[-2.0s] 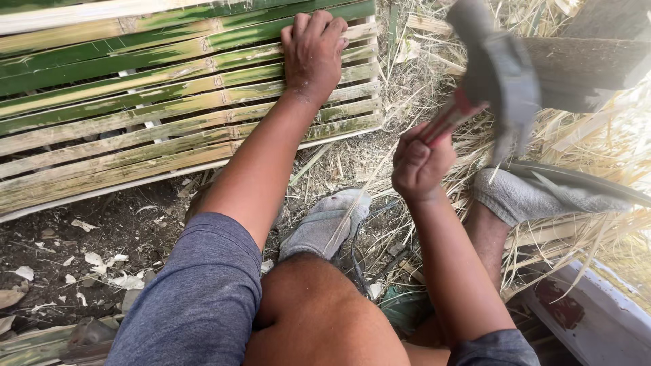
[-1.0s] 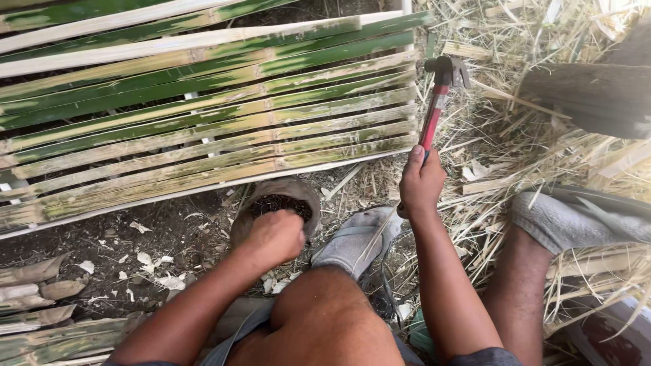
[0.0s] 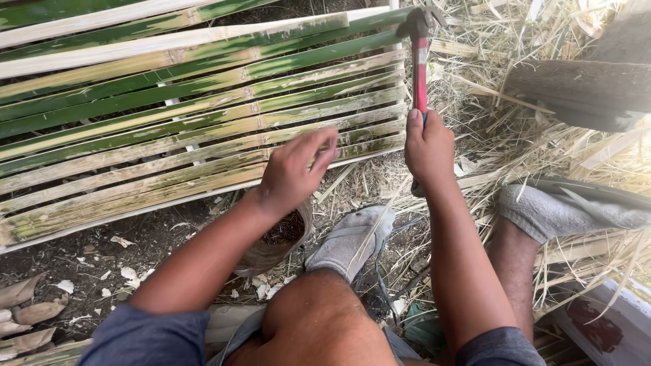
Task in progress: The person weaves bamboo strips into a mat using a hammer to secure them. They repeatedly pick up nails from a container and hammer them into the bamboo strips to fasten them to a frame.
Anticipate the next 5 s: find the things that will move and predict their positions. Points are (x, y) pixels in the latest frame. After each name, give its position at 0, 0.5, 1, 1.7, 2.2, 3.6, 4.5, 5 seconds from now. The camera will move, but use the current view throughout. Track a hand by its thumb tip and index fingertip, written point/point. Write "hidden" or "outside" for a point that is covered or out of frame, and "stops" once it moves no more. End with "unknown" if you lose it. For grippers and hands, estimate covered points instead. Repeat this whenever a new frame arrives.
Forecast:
claw hammer with red handle: (420, 81) (428, 76) (429, 89) (428, 119) (439, 99) (423, 86) (412, 164) (412, 164)
left hand: (333, 152)/(333, 137) (392, 31)/(395, 18) (395, 42)/(392, 39) (371, 54)/(361, 48) (371, 52)/(358, 48) (369, 39)/(365, 28) (204, 215)/(205, 197) (242, 145)/(241, 130)
right hand: (416, 110)/(419, 125) (424, 104)/(425, 121) (419, 126)/(418, 133) (419, 148)/(414, 160) (419, 134)/(413, 141) (407, 112)/(408, 118) (477, 271)/(497, 248) (468, 179)/(483, 160)

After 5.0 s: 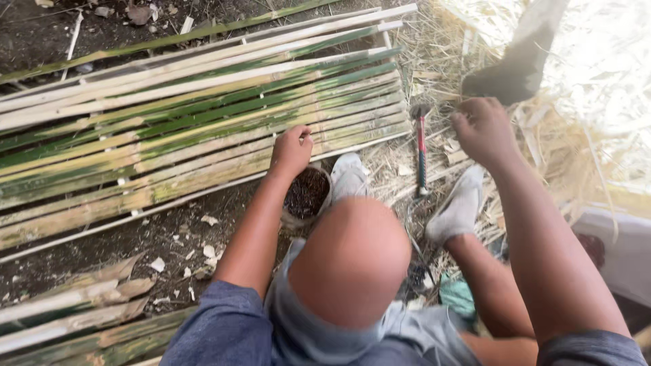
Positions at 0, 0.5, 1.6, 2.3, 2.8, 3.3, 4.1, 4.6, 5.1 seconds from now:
olive bamboo strip with pale underside: (203, 63) (203, 63) (252, 76) (247, 62) (263, 43) (267, 28) stops
short yellow-green bamboo strip with pale underside: (183, 89) (183, 89) (183, 89) (183, 89) (183, 89) (209, 145) (217, 127) (225, 111) (238, 92)
dark green bamboo strip with tan patch: (287, 90) (287, 90) (287, 90) (287, 90) (287, 90) (287, 90) (287, 90) (254, 85) (264, 103)
left hand: (309, 134)/(307, 127) (270, 74)/(265, 61) (247, 65)/(240, 56) (263, 74)/(263, 66) (260, 71)/(259, 60) (252, 96)/(253, 84) (253, 101)/(246, 84) (248, 98)/(234, 83) (258, 117)/(250, 103)
right hand: (455, 115)/(460, 107) (373, 48)/(370, 37) (334, 36)/(337, 27) (347, 50)/(347, 44) (343, 44)/(345, 34) (341, 73)/(342, 74) (347, 64)/(343, 55) (346, 67)/(347, 54) (354, 88)/(354, 75)

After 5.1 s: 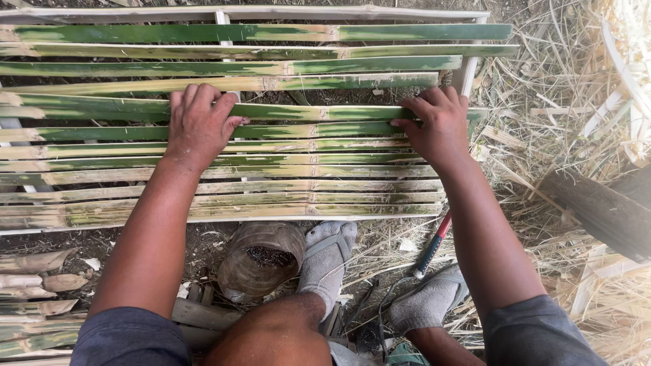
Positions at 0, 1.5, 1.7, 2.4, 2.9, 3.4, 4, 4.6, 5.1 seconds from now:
olive bamboo strip with pale underside: (259, 52) (259, 52) (259, 52) (293, 37) (277, 96) (252, 101) (249, 84) stops
dark green bamboo strip with tan patch: (254, 112) (255, 87) stops
left hand: (244, 123)/(236, 101) (228, 104)/(223, 83) (218, 86)/(213, 64) (228, 58)/(227, 39) (223, 120)/(225, 99) (210, 118)/(210, 107) (220, 38)/(220, 19) outside (254, 17)/outside
right hand: (395, 121)/(403, 103) (444, 62)/(451, 52) (474, 51)/(499, 33) (554, 34)/(556, 27) (482, 98)/(482, 95) (466, 101)/(467, 99) (498, 53)/(502, 51) (423, 48)/(433, 23) outside

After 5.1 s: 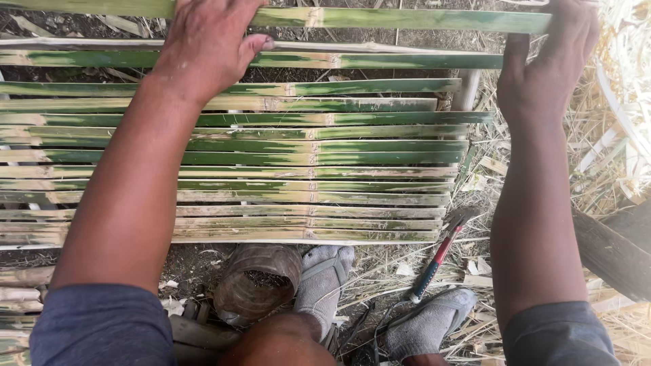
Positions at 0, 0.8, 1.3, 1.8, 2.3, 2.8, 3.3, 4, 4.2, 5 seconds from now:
green bamboo strip: (239, 89) (239, 89) (239, 89) (239, 89) (239, 89) (239, 89) (239, 89) (259, 76) (269, 75) (266, 92)
light olive-green bamboo strip: (275, 17) (251, 107) (261, 111) (264, 115) (272, 125) (263, 125) (256, 124) stops
left hand: (261, 50)/(255, 18) (265, 116)/(260, 100) (267, 123)/(266, 100) (270, 122)/(273, 106) (278, 131)/(280, 118) (268, 131)/(264, 118) (252, 90)/(253, 63) (260, 80)/(256, 69) (253, 80)/(245, 63) (235, 97)/(238, 76)
right hand: (518, 36)/(543, 9) (459, 113)/(472, 96) (469, 109)/(483, 89) (486, 104)/(490, 96) (479, 117)/(481, 118) (469, 126)/(469, 125) (493, 85)/(511, 71) (455, 70)/(462, 74) (473, 64)/(472, 63) (483, 89)/(485, 87)

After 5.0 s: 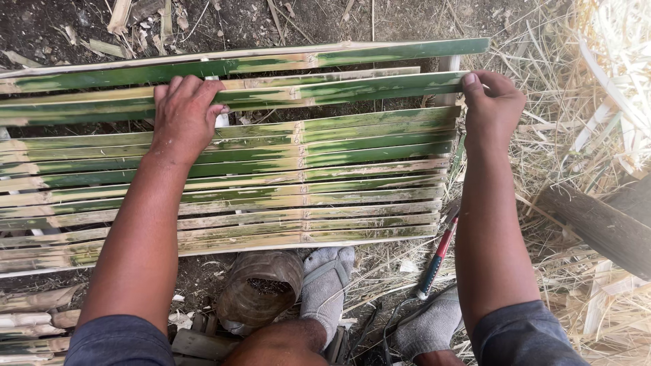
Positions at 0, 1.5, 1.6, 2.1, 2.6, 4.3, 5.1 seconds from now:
claw hammer with red handle: (441, 249) (441, 249) (441, 249) (441, 249) (441, 249) (441, 249) (452, 235)
long dark green bamboo strip: (244, 65) (244, 65) (244, 65) (247, 67) (255, 65) (161, 49) (161, 49)
green bamboo strip: (244, 99) (247, 118) stops
short yellow-green bamboo strip with pale underside: (229, 85) (229, 85) (229, 85) (225, 75) (234, 45) hidden hidden
left hand: (222, 108)/(222, 87) (234, 111)/(233, 99) (237, 102)/(236, 87) (221, 83)/(207, 58) (194, 81)/(193, 63) (221, 71)/(205, 35) (280, 286)/(278, 280)
right hand: (467, 76)/(469, 74) (471, 91)/(474, 83) (487, 68)/(502, 53) (498, 40)/(493, 35) (511, 47)/(508, 41) (501, 22)/(494, 32) (447, 235)/(462, 235)

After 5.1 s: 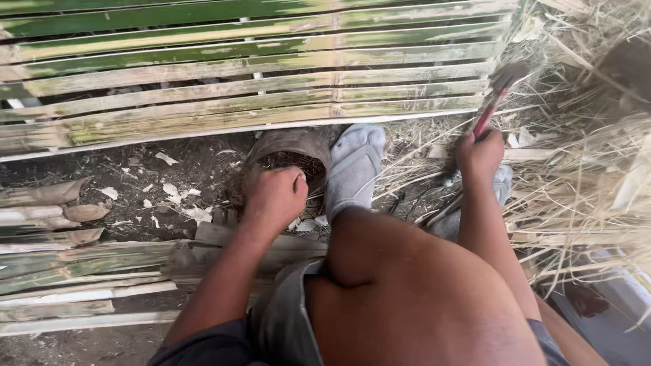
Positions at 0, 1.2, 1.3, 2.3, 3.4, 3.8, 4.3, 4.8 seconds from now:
claw hammer with red handle: (484, 120) (531, 28) (529, 29) (559, 31) (565, 41) (567, 12) outside (649, 45)
left hand: (301, 174)/(297, 169) (399, 87)/(408, 75) (429, 52)/(441, 38) outside outside outside outside outside
right hand: (472, 127)/(488, 127) (488, 58)/(498, 44) (485, 61)/(495, 46) (502, 83)/(504, 81) (515, 87)/(512, 90) (524, 63)/(527, 63) (526, 60)/(525, 65) (525, 76)/(521, 73)

